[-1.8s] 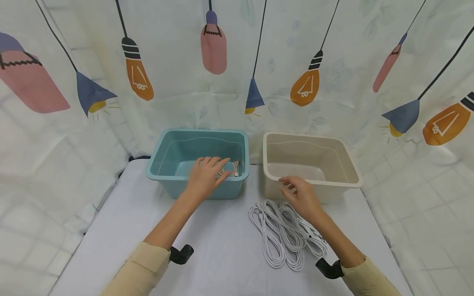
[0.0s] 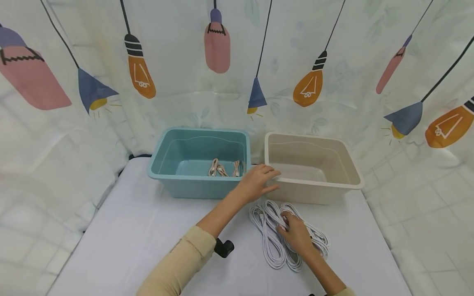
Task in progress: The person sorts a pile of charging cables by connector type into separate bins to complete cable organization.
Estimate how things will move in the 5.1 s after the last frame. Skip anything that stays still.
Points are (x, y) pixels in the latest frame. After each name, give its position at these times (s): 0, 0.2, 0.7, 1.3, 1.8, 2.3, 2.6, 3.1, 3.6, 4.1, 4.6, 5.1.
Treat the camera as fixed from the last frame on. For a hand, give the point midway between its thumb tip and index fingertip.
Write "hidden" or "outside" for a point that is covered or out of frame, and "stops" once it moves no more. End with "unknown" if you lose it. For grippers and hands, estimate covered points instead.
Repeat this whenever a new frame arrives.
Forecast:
coiled white charging cable: (286, 225) (286, 225) (290, 224) (301, 224) (314, 223) (327, 219) (333, 210) (337, 182) (331, 164) (325, 153) (325, 148) (311, 160)
right hand: (273, 225) (273, 224) (280, 223) (290, 225) (302, 223) (312, 215) (318, 206) (325, 181) (323, 165) (317, 154) (317, 147) (316, 144)

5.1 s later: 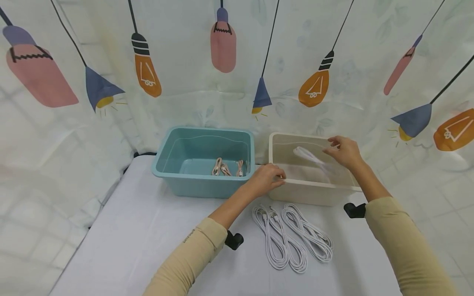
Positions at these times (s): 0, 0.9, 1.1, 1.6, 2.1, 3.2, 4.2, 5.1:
coiled white charging cable: (315, 161) (305, 179) stops
coiled white charging cable: (309, 229) (309, 229) (309, 229) (309, 229) (309, 229) (307, 231) (313, 233) (325, 230)
right hand: (321, 145) (325, 158) (325, 164) (321, 182) (312, 201) (295, 234) (304, 232) (314, 229)

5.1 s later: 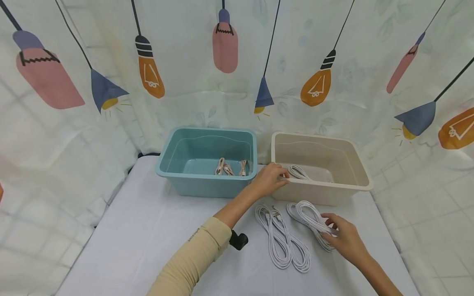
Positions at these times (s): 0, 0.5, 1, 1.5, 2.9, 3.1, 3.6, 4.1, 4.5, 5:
coiled white charging cable: (328, 229) (337, 228) (345, 223) (351, 205) (344, 158) (342, 155) (343, 148) (318, 176) stops
right hand: (317, 228) (324, 226) (333, 221) (340, 203) (334, 155) (333, 152) (335, 146) (340, 144) (338, 149) (337, 161)

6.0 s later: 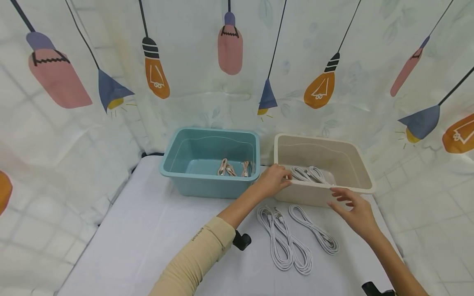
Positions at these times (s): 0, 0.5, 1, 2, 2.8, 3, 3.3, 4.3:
coiled white charging cable: (313, 229) (313, 229) (314, 229) (319, 228) (327, 225) (330, 222) (333, 218) (338, 186)
right hand: (326, 198) (312, 214) (306, 226) (311, 231) (323, 229) (327, 227) (330, 223) (337, 190)

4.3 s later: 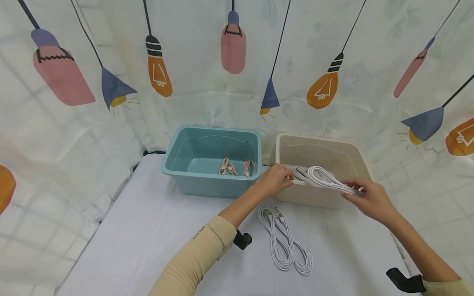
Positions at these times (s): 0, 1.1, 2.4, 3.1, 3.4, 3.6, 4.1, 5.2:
coiled white charging cable: (340, 187) (333, 158) (315, 177) stops
right hand: (338, 191) (330, 161) (317, 145) (320, 152) (321, 161) (321, 169) (319, 187) (293, 224)

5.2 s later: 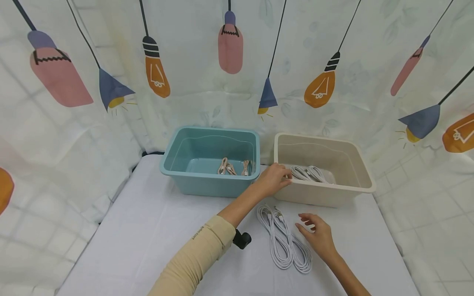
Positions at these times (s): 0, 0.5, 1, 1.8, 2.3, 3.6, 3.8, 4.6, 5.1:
coiled white charging cable: (292, 239) (292, 239) (293, 238) (302, 232) (311, 231) (333, 219) (335, 214) (340, 185) (340, 172)
right hand: (292, 223) (283, 236) (282, 237) (293, 232) (300, 229) (322, 214) (324, 209) (331, 182) (329, 169)

